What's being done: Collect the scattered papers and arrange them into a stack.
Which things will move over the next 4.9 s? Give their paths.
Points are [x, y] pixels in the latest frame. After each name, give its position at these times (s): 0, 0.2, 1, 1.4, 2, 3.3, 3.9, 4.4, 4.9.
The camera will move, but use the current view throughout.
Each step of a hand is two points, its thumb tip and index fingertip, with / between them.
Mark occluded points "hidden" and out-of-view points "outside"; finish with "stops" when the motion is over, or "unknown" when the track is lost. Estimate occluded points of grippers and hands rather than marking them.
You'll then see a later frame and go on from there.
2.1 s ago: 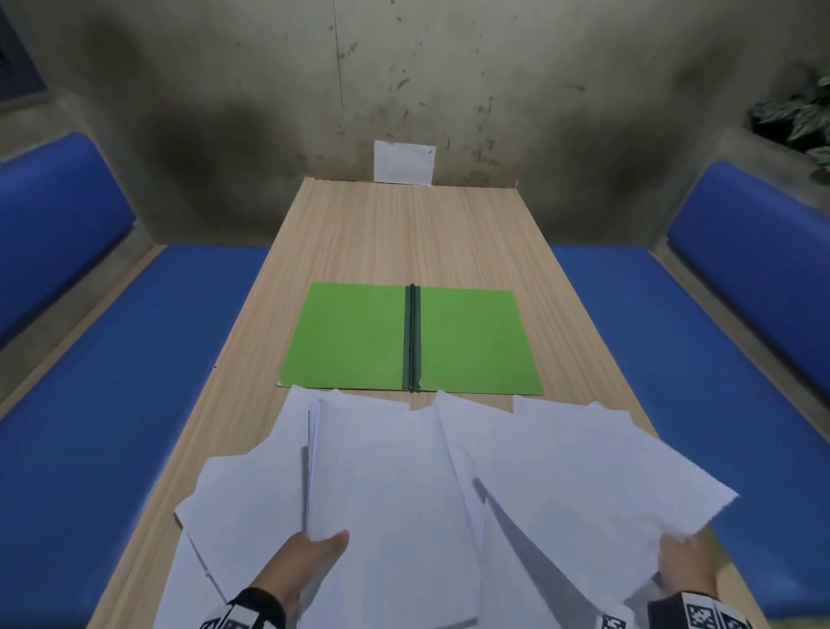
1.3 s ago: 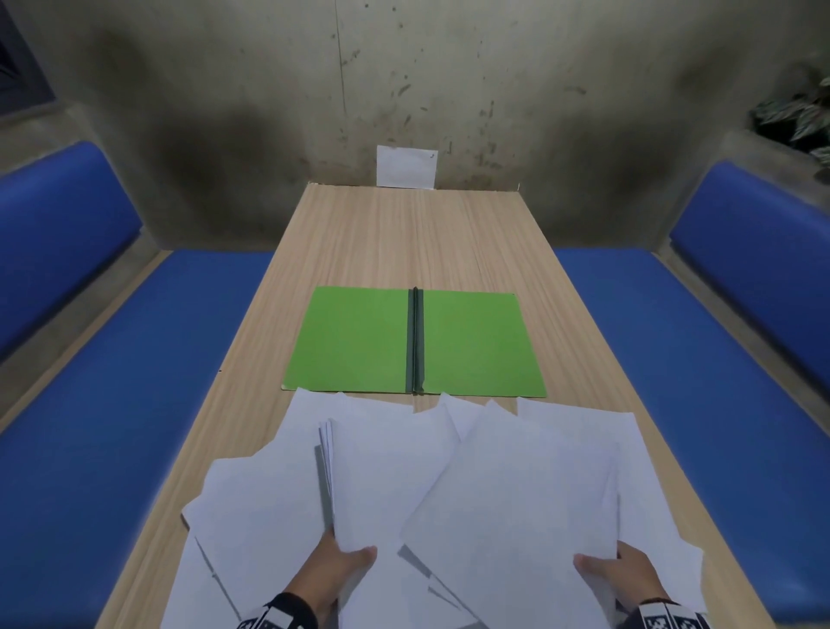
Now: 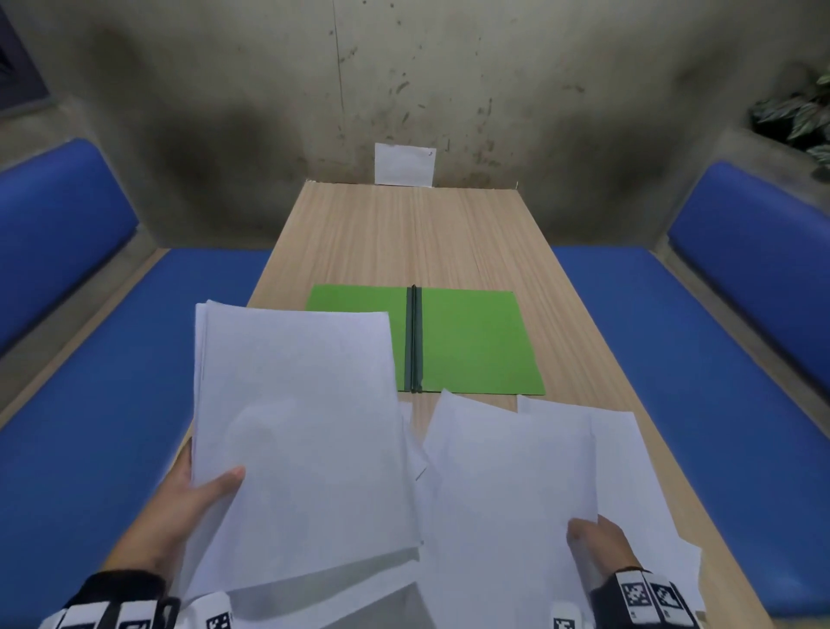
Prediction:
stack of white papers: [305, 444] [301, 455] [338, 515] [344, 496] [436, 437] [445, 474] [488, 521] stops
white paper sheets: [508, 512] [488, 504] [536, 456] [514, 437] hidden hidden hidden hidden hidden
white paper sheets: [234, 501] [234, 501] [234, 501] [234, 501] [234, 501] [234, 501] [311, 500] [322, 503] [246, 404]
left hand: [246, 468]/[232, 422] [245, 481]/[233, 439] [282, 558]/[270, 521] [311, 510]/[302, 468] [384, 463]/[361, 430] [357, 449]/[361, 432] [281, 508]/[249, 451] [283, 518]/[260, 496] [209, 436]/[212, 430]
right hand: [565, 536]/[565, 536] [534, 511]/[552, 519] [588, 470]/[589, 467] [556, 448]/[549, 426] [476, 445]/[478, 438] [508, 459]/[502, 451] [539, 545]/[545, 527] [542, 549]/[545, 534] [541, 547]/[542, 535]

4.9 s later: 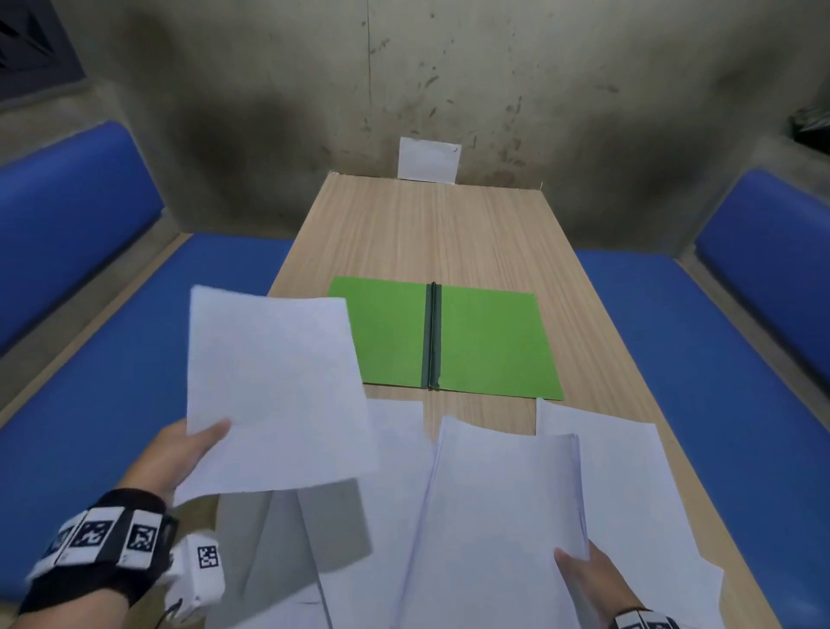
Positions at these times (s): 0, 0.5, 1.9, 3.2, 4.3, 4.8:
stack of white papers: [499, 525] [518, 523] [499, 527] [448, 429] [445, 463] [396, 418]
white paper sheets: [276, 393] [381, 515] [321, 524] hidden hidden hidden
left hand: [231, 421]/[233, 415] [340, 551]/[326, 513] [263, 541]/[255, 520] [378, 438]/[378, 422] [369, 430]/[361, 380] [353, 429]/[343, 432]
right hand: [555, 554]/[556, 542] [556, 554]/[559, 541] [556, 557]/[557, 544] [503, 441]/[500, 432] [503, 452]/[510, 407] [472, 471]/[477, 446]

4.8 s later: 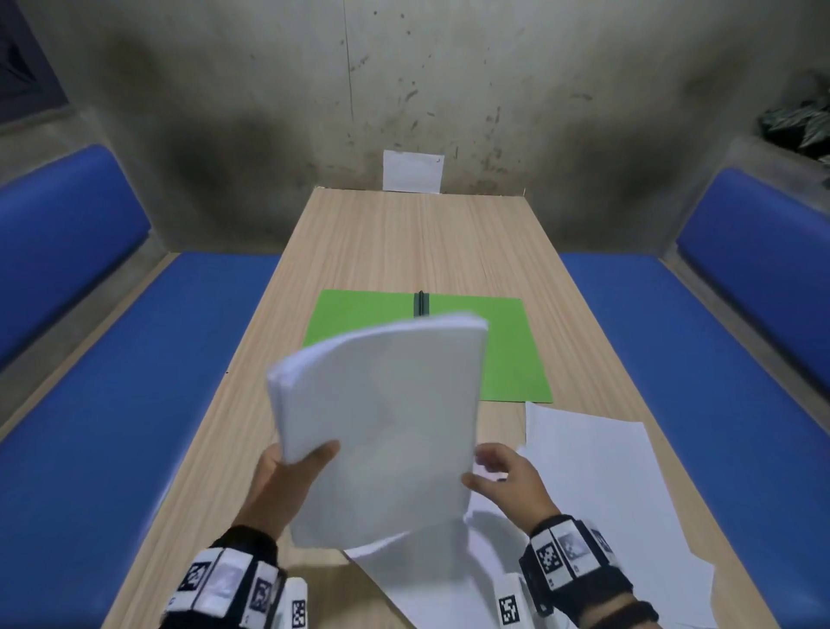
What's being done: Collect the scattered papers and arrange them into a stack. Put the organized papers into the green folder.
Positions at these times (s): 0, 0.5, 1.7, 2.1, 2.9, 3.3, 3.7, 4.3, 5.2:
stack of white papers: [383, 428] [302, 496] [357, 506] [371, 506] [350, 478] [440, 492] [436, 446] [443, 448] [442, 450]
white paper sheets: [603, 493] [603, 493] [553, 546] [551, 543] [523, 425] hidden hidden hidden hidden
left hand: [341, 442]/[330, 445] [264, 511]/[261, 506] [317, 519]/[316, 509] [326, 517]/[324, 504] [358, 491]/[349, 480] [353, 435]/[390, 459] [386, 456]/[379, 416] [361, 379]/[362, 386] [340, 426]/[365, 408]
right hand: [463, 478]/[466, 453] [533, 479]/[531, 483] [601, 535]/[606, 520] [598, 543]/[619, 528] [580, 444]/[570, 426] [478, 501]/[479, 486] [485, 457]/[492, 424] [523, 378]/[514, 396] [482, 483]/[484, 456]

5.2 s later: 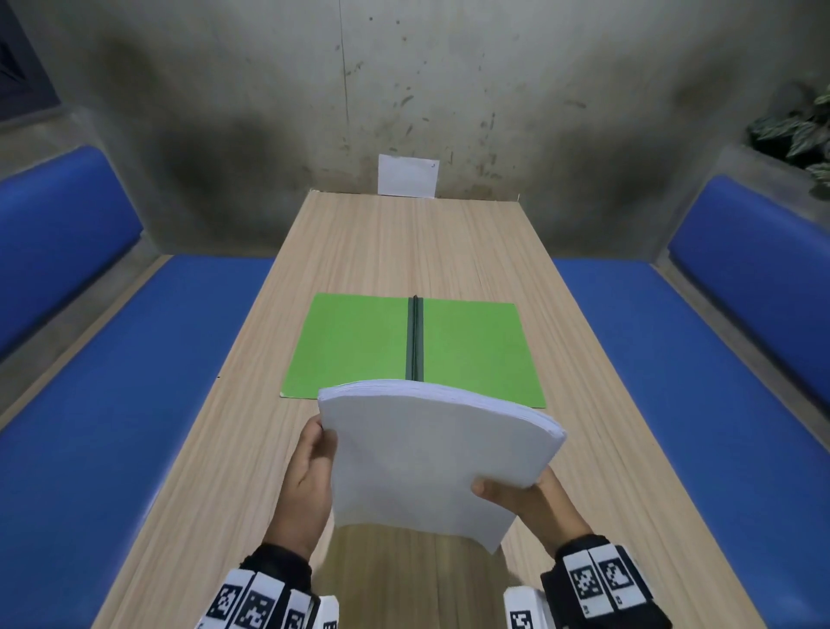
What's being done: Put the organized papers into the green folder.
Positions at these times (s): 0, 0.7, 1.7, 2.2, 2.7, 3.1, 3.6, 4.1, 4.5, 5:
stack of white papers: [434, 457] [424, 482] [445, 466] [442, 471] [446, 470] [437, 477] [438, 487] [431, 483] [426, 463] [425, 453]
left hand: [331, 432]/[357, 414] [381, 442]/[383, 462] [370, 461]/[343, 420] [345, 418]/[319, 395] [352, 468]/[345, 422] [344, 452]/[340, 433] [335, 428]/[342, 451] [348, 435]/[306, 391] [343, 459]/[339, 444] [348, 444]/[311, 402]
right hand: [474, 490]/[476, 462] [485, 445]/[475, 419] [554, 451]/[520, 442] [535, 429]/[536, 444] [522, 467]/[521, 452] [518, 438]/[522, 426] [531, 443]/[529, 450] [514, 464]/[522, 446] [499, 474]/[504, 455] [518, 429]/[507, 425]

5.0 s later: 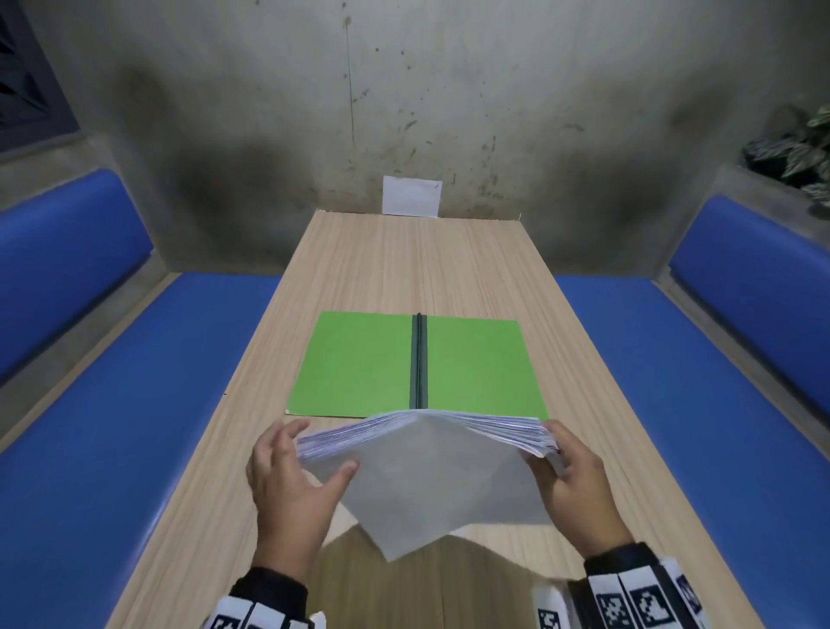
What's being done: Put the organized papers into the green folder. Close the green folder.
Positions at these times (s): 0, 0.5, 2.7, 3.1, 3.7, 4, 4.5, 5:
green folder: [419, 364] [419, 364] hidden hidden [395, 516] [399, 520] [398, 517] [493, 516]
stack of white papers: [431, 471] [447, 483] hidden hidden [479, 510] [486, 514] [485, 515] hidden
left hand: [354, 462]/[318, 419] [392, 440]/[391, 433] unknown
right hand: [522, 447]/[511, 442] [516, 455]/[539, 388] unknown

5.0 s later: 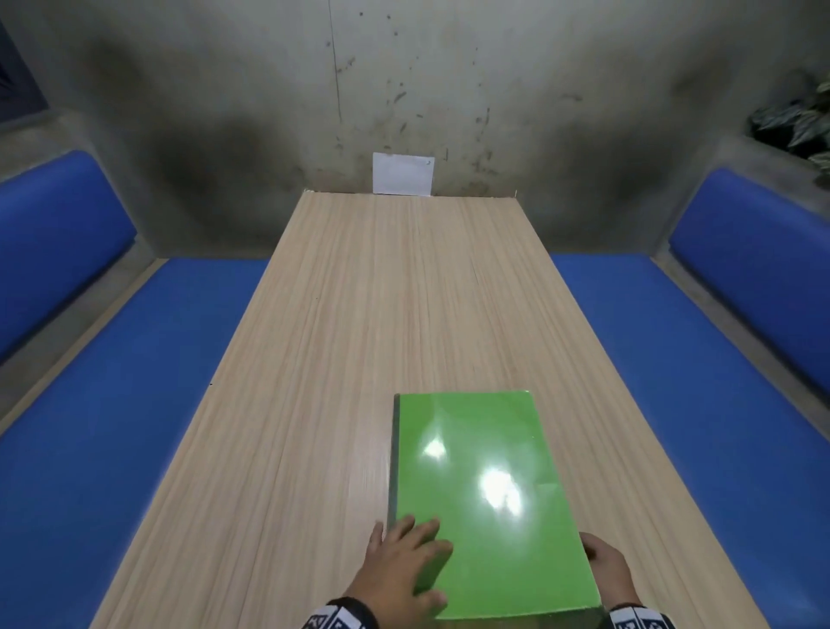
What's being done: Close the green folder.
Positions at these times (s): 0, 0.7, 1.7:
green folder: [486, 503] [466, 500] [416, 491]
left hand: [448, 596]/[456, 538] [397, 558]/[384, 518] [343, 553]/[330, 499]
right hand: [563, 560]/[557, 548] [542, 562]/[548, 539] [495, 541]/[494, 526]

